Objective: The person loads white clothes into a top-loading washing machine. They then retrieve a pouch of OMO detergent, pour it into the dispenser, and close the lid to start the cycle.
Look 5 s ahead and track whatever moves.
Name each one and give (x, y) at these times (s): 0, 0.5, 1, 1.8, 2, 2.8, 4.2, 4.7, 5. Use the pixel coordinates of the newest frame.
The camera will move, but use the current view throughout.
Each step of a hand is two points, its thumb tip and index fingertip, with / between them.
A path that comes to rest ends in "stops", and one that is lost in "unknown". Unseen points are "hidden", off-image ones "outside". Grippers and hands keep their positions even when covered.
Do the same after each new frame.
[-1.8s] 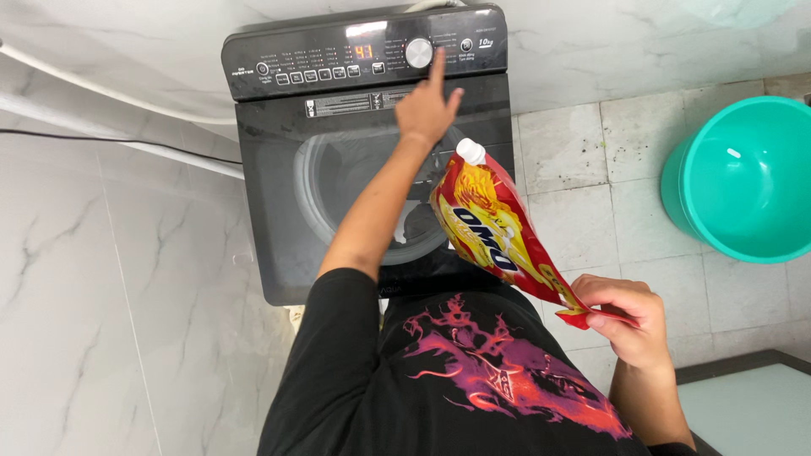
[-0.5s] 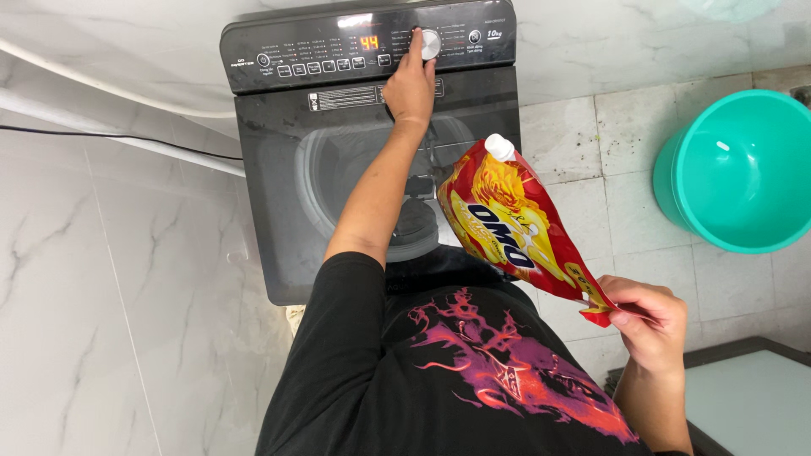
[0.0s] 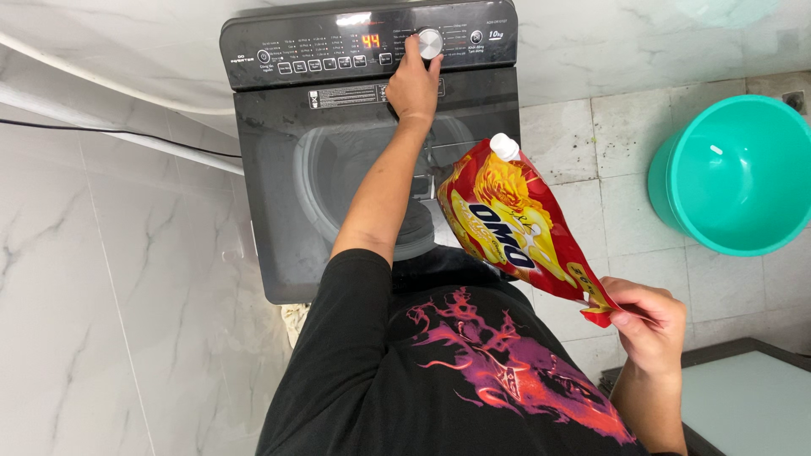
red OMO detergent pouch: (511, 228) (513, 226) (510, 223) (507, 212) (510, 211) (506, 211) stops
white screw cap: (504, 147) (509, 144) (505, 140) (500, 125) (501, 124) (496, 125) (495, 117) stops
left hand: (442, 51)/(415, 32) (450, 71)/(416, 49) (427, 118)/(416, 95) (385, 134)/(366, 105) (370, 97)/(339, 54) (378, 93)/(342, 54) (381, 98)/(340, 54) (379, 103)/(343, 61) (377, 100)/(330, 61)
right hand: (616, 319)/(604, 301) (618, 315)/(608, 301) (612, 312)/(602, 302) (609, 297)/(598, 287) (608, 298)/(597, 289) (603, 296)/(593, 288) (596, 290)/(589, 280) stops

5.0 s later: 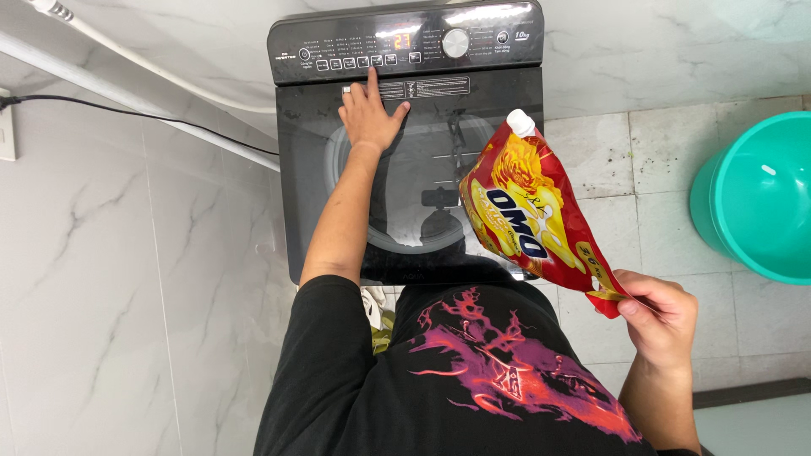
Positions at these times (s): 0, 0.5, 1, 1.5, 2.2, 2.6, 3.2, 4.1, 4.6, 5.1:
red OMO detergent pouch: (527, 212) (529, 214) (528, 210) (527, 211) (516, 228) (506, 215) (627, 249) (632, 216) (666, 211) (553, 217)
glass washing machine lid: (411, 176) (411, 176) (411, 176) (411, 176) (411, 176) (411, 176) (395, 166) (391, 171) (383, 124) (370, 51)
white screw cap: (520, 122) (524, 125) (522, 121) (520, 122) (513, 139) (490, 114) (551, 155) (584, 132) (650, 106) (521, 119)
left hand: (410, 103)/(367, 65) (372, 92)/(338, 59) (374, 95)/(333, 65) (376, 90)/(331, 58) (502, 87)/(487, 34) (486, 89)/(482, 42) (276, 239)/(271, 244) (245, 222)/(255, 250) unknown
right hand: (623, 304)/(615, 289) (625, 306)/(619, 294) (619, 303)/(613, 293) (615, 304)/(609, 291) (581, 332)/(580, 315) (595, 296)/(585, 291) (715, 249)/(709, 250) (738, 241)/(730, 240) (768, 263)/(755, 254) (693, 265)/(691, 263)

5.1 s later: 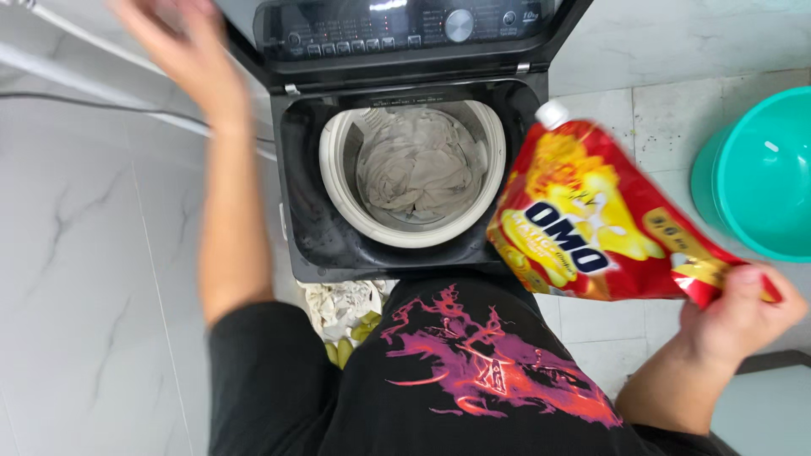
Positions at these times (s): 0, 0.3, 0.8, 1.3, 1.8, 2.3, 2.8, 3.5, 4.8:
red OMO detergent pouch: (585, 222) (555, 241) (546, 256) (547, 255) (540, 246) (543, 242) (538, 233) (540, 239) (508, 133)
detergent dispenser drawer: (408, 99) (408, 99) (414, 101) (414, 106) (410, 116) (411, 105) stops
white screw cap: (551, 114) (507, 159) (500, 192) (501, 187) (482, 179) (493, 177) (475, 159) (476, 161) hidden
right hand: (748, 280)/(743, 275) (691, 291)/(671, 290) (685, 312)/(662, 304) (689, 310)/(661, 304) (674, 289)/(648, 284) (689, 285)/(660, 280) (672, 263)/(650, 265) (671, 280)/(647, 275) unknown

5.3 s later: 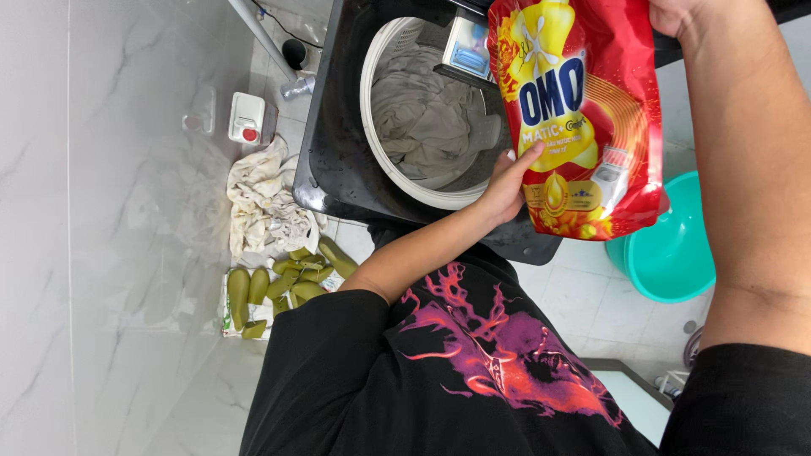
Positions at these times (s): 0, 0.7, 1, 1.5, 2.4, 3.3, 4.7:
red OMO detergent pouch: (577, 114) (569, 104) (568, 104) (573, 94) (572, 84) (552, 85) (510, 79)
left hand: (539, 147)/(547, 143) (548, 142)/(550, 127) (554, 137)/(552, 117) (557, 122)/(556, 99) (551, 114)/(549, 94) (534, 114)/(534, 95) (482, 120)/(459, 101)

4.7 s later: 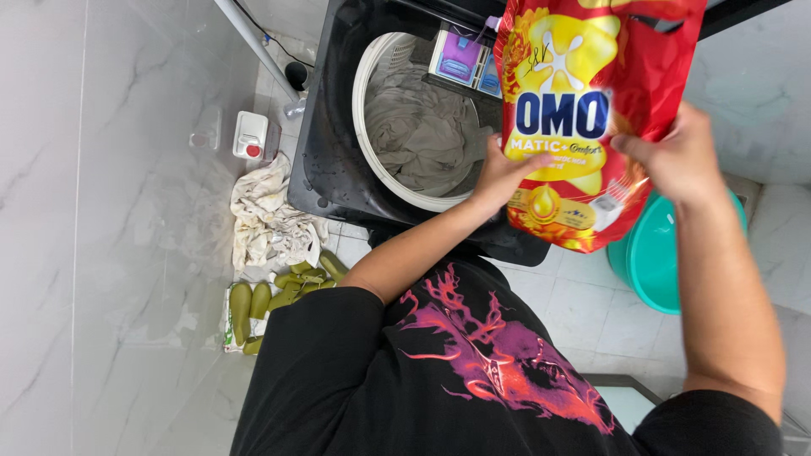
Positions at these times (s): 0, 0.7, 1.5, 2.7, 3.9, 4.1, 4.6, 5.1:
red OMO detergent pouch: (583, 117) (589, 129) (578, 136) (629, 163) (777, 255) outside outside outside
white screw cap: hidden (432, 139) outside (638, 13) outside outside outside outside
left hand: (547, 155)/(518, 135) (439, 135)/(447, 138) outside (640, 11)/(645, 3) outside outside outside outside
right hand: (614, 144)/(626, 105) (596, 184)/(606, 177) (574, 200)/(583, 190) (618, 236)/(628, 220) outside outside outside outside

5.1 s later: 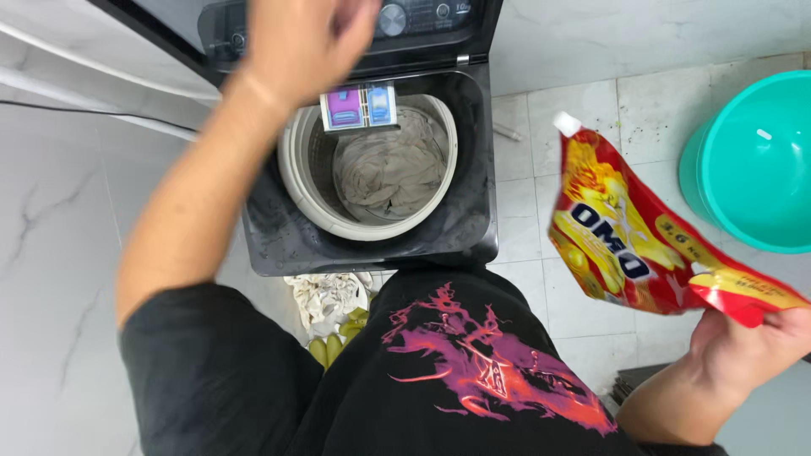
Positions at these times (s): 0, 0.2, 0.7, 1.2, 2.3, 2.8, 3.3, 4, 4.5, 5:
red OMO detergent pouch: (631, 241) (659, 237) (619, 234) (611, 237) (588, 221) (564, 203) (561, 208) (508, 215) (487, 170) (477, 171)
glass washing machine lid: (329, 28) (329, 28) (329, 28) (329, 28) (327, 39) (320, 172) (334, 177) (308, 184) stops
detergent dispenser drawer: (359, 108) (359, 108) (359, 108) (349, 109) (330, 87) hidden hidden hidden hidden hidden
white screw cap: (566, 124) (606, 133) (592, 139) (580, 140) (557, 135) (537, 131) (544, 133) (495, 171) (480, 145) (479, 137)
left hand: (372, 42)/(356, 53) (376, 117)/(374, 124) (351, 124)/(350, 120) (374, 123)/(342, 105) (217, 47)/(206, 50) (307, 274)/(295, 223) (337, 292)/(329, 251) (454, 311)/(461, 291) (443, 302)/(454, 282) (439, 294)/(442, 271)
right hand: (723, 284)/(742, 274) (729, 271)/(745, 266) (688, 273)/(715, 263) (678, 273)/(701, 263) (641, 242)/(656, 229) (615, 231)/(619, 212) (600, 231)/(603, 215) (516, 214)/(516, 214) (495, 191)/(495, 188) (508, 224)/(515, 215)

